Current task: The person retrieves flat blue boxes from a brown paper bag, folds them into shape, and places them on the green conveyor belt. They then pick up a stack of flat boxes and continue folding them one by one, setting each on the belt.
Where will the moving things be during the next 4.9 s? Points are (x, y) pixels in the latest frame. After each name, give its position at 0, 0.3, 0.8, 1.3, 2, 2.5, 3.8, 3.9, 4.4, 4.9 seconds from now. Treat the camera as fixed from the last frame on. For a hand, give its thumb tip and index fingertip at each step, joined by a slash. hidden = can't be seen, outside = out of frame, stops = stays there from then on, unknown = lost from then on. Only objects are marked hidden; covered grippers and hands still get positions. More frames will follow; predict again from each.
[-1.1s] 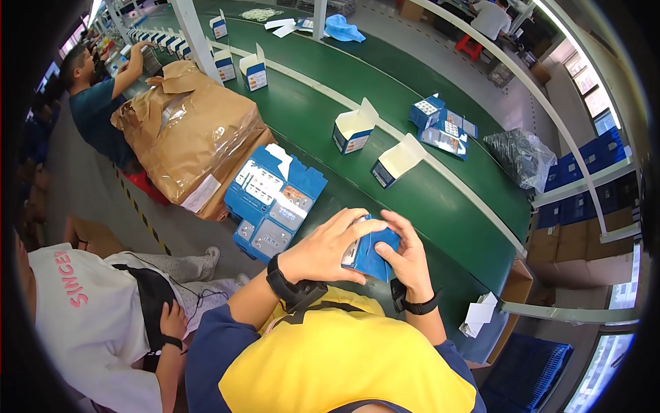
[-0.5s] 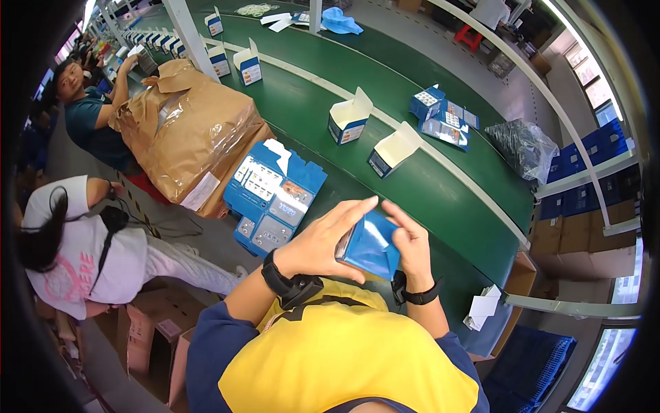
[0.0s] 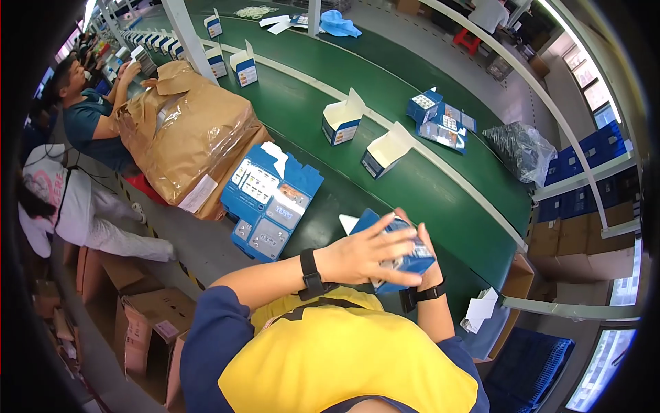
blue and white carton: (393, 253) (440, 185) (429, 163) stops
blue and white carton: (269, 201) (269, 201) (273, 197) (277, 193) (374, 234) (366, 209) (389, 222) (387, 226) (386, 230) (369, 233)
left hand: (385, 270)/(417, 262) (317, 205)/(320, 165) (273, 201)/(245, 168) (269, 189)/(246, 174) (360, 211)/(364, 197) (352, 196)/(335, 184) (358, 235)/(367, 185) (359, 239)/(373, 199) (368, 260)/(387, 218) (346, 261)/(383, 208)
right hand: (432, 225)/(407, 212) (428, 203)/(451, 191) (405, 215)/(433, 206) (292, 229)/(298, 206) (364, 234)/(382, 195) (345, 242)/(377, 205) (381, 253)/(413, 192) (385, 236)/(410, 190) (400, 229)/(409, 195) (373, 233)/(375, 207)

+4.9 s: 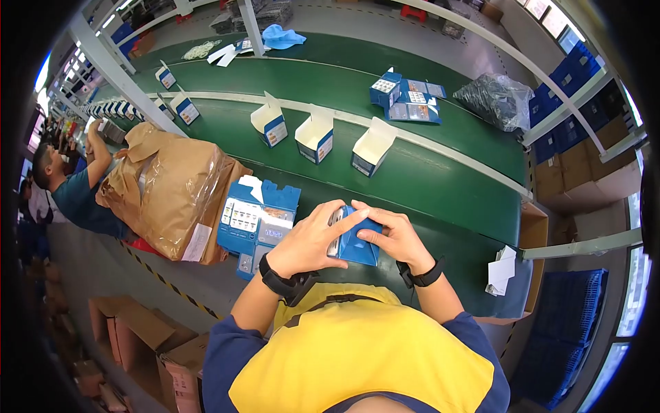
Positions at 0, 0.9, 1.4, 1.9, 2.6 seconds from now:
blue and white carton: (357, 236) (356, 243) (375, 229) (392, 227) (398, 157)
left hand: (345, 269)/(361, 209) (344, 276)/(359, 208) (378, 261)/(357, 196) (364, 248)/(392, 265) (272, 226)/(229, 199)
right hand: (361, 236)/(356, 210) (359, 242)/(356, 213) (422, 217)/(399, 179) (406, 209)/(385, 206) (399, 187)/(421, 165)

